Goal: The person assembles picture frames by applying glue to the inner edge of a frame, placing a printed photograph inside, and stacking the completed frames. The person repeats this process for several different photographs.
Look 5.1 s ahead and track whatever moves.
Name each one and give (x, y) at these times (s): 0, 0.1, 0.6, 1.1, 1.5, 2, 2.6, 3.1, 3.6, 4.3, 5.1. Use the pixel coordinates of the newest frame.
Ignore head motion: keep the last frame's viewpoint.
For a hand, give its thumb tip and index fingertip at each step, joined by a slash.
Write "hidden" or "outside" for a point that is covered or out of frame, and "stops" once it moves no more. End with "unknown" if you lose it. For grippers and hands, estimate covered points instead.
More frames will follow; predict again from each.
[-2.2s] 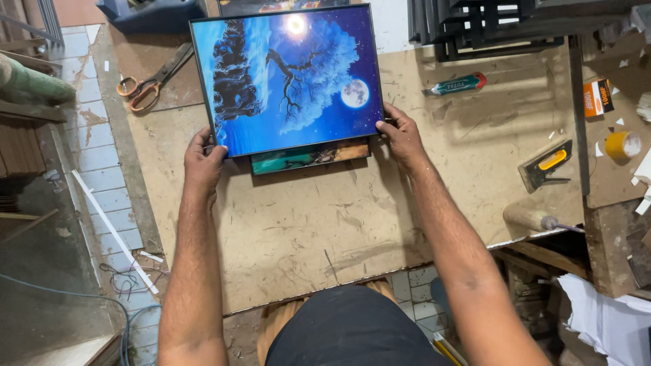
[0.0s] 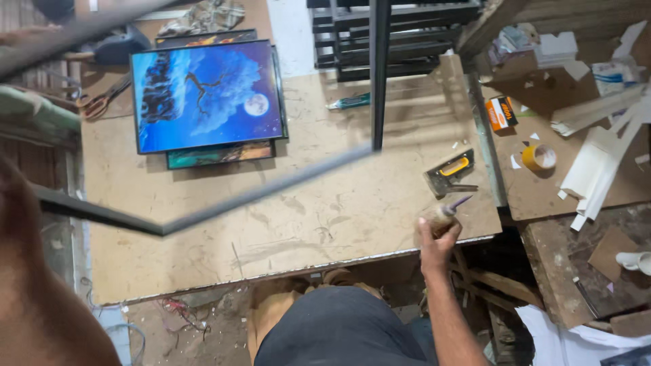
black rectangular frame: (193, 107) (181, 178) (206, 228) (206, 231) (209, 213) stops
glue squeeze bottle: (439, 219) (438, 214) (351, 235) (234, 218) (192, 200) (184, 196) (236, 179) (311, 167) (313, 279) (205, 206) (180, 234)
left hand: (68, 119)/(64, 102) (71, 150)/(64, 138) (170, 184)/(155, 165) (160, 224)/(149, 202) (162, 220)/(153, 201) (162, 217)/(153, 198) (162, 212)/(151, 188) (158, 205)/(151, 180) (156, 202)/(150, 177) (137, 204)/(133, 183) (136, 201)/(133, 182)
right hand: (422, 214)/(449, 204) (426, 218)/(445, 208) (339, 245)/(352, 229) (207, 228)/(230, 201) (169, 210)/(179, 187) (158, 205)/(167, 181) (211, 182)/(225, 164) (291, 164)/(304, 148) (293, 281)/(308, 257) (176, 212)/(196, 190) (157, 239)/(157, 215)

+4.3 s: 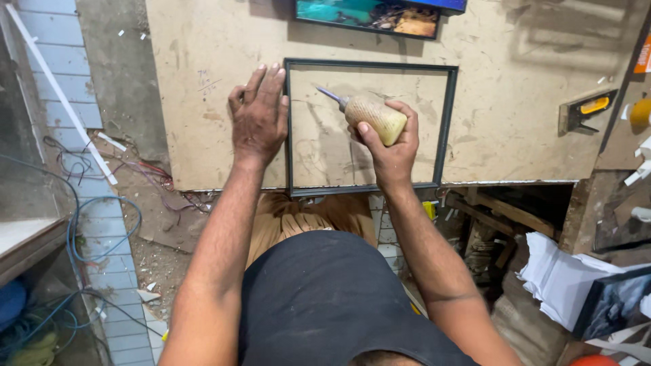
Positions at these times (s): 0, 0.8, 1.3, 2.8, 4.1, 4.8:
glue squeeze bottle: (373, 118) (332, 142) (348, 197) (525, 102) (514, 120) (514, 120)
stormy sky print with white back: (615, 303) (615, 303) (615, 303) (615, 303) (640, 305) (621, 247)
left hand: (285, 96)/(282, 67) (284, 92)/(282, 65) (286, 93)/(283, 62) (317, 118)/(307, 99) (498, 147)/(497, 137) (615, 194)/(627, 184)
right hand: (364, 125)/(389, 103) (320, 147)/(332, 121) (343, 209)/(348, 178) (534, 111)/(589, 93) (629, 297)/outside unknown

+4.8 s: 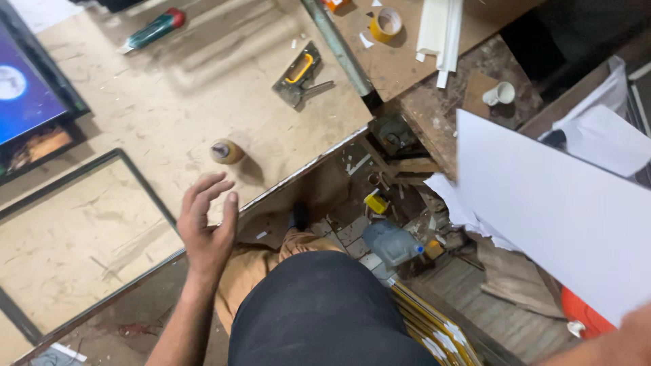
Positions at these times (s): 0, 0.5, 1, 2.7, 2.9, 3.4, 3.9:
red ship print: hidden (178, 217) (169, 184) outside outside outside outside
stormy sky print with white back: (410, 188) (209, 183) (191, 170) (126, 186) (201, 141) (279, 60) (258, 83)
left hand: (232, 195)/(227, 183) (30, 252)/outside (118, 285)/(42, 224) outside outside unknown

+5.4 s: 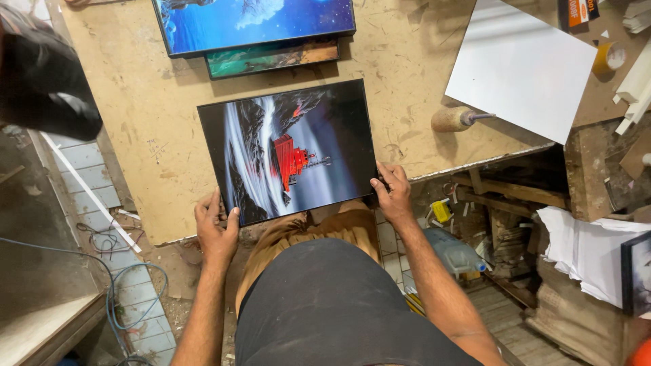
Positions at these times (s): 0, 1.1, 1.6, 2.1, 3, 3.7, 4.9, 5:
black rectangular frame: (290, 153) (289, 152) (286, 155) (286, 156) (290, 151) (360, 170) outside outside
red ship print: (290, 153) (292, 151) (289, 152) (290, 153) (287, 149) (357, 167) outside outside
left hand: (235, 211)/(217, 187) (232, 214)/(222, 204) (236, 171)/(206, 147) (243, 129)/(208, 101) (275, 220)/(253, 190) (289, 217)/(271, 209) (219, 105)/(202, 77) (206, 70)/(190, 43)
right hand: (374, 181)/(377, 162) (375, 186)/(380, 175) (357, 151)/(372, 125) (331, 115)/(343, 88) (340, 202)/(363, 159) (381, 222)/(380, 217) (352, 81)/(348, 52) (339, 49)/(334, 19)

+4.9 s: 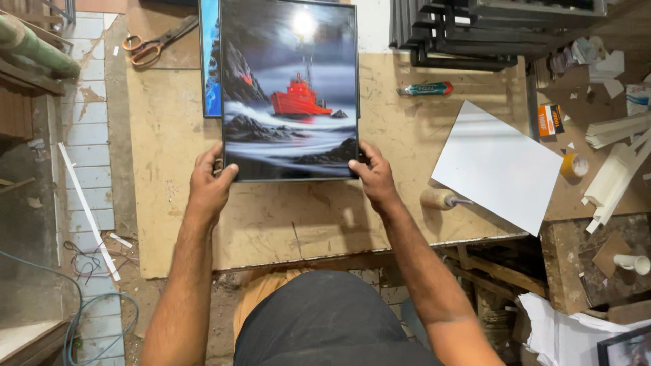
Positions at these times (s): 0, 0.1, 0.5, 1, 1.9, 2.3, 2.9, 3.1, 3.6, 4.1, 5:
black rectangular frame: (290, 89) (284, 70) (279, 51) (279, 127) stops
black rectangular frame: hidden hidden hidden outside (196, 206) (296, 223) (295, 217) stops
glue squeeze bottle: (439, 199) (439, 199) (439, 199) (439, 199) (439, 199) (436, 201) (407, 236) (364, 215) (260, 185) (253, 185) (372, 205)
red ship print: (290, 89) (284, 70) (279, 50) (280, 127) stops
left hand: (237, 165)/(228, 142) (233, 137)/(225, 115) (229, 117)/(210, 100) (220, 170)/(204, 159) (285, 268)/(279, 252) (316, 279)/(331, 263) (233, 208)/(216, 191) (231, 210)/(215, 187) (227, 210)/(215, 188) (229, 211)/(217, 188) (227, 212)/(221, 187)
right hand: (350, 162)/(350, 139) (342, 137)/(342, 114) (346, 112)/(356, 96) outside/(482, 14) (402, 228)/(416, 212) (423, 202)/(459, 195) (400, 245)/(417, 226) (355, 222)/(377, 203) (243, 196)/(256, 174) (236, 193)/(248, 172) (361, 204)/(376, 194)

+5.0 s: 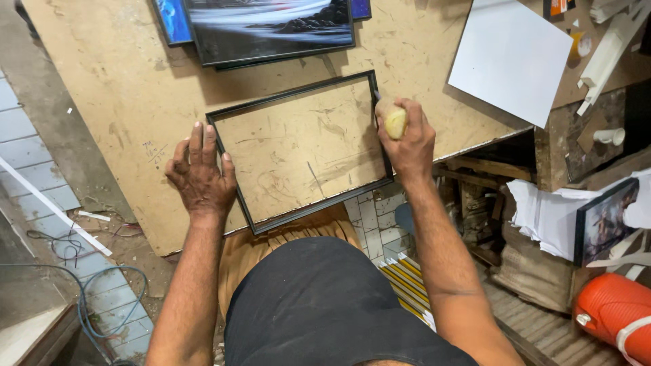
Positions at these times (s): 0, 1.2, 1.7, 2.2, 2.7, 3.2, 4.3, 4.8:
glue squeeze bottle: (392, 119) (268, 130) (262, 159) (289, 236) (403, 188) (481, 165) (472, 94) (472, 94)
stormy sky print with white back: (511, 56) (511, 56) (511, 56) (511, 56) (511, 56) (511, 56) (557, 45) (549, 71)
left hand: (225, 159)/(210, 129) (222, 149)/(211, 127) (221, 150)/(211, 128) (224, 151)/(212, 128) (224, 150)/(213, 125) (245, 143)/(225, 119) (445, 115)/(417, 92) (600, 100)/(615, 64)
right hand: (382, 120)/(401, 105) (261, 140)/(276, 113) (259, 170)/(264, 143) (295, 249)/(285, 221) (391, 195)/(399, 173) (454, 183)/(471, 162) (615, 64)/(611, 63) (650, 115)/(650, 112)

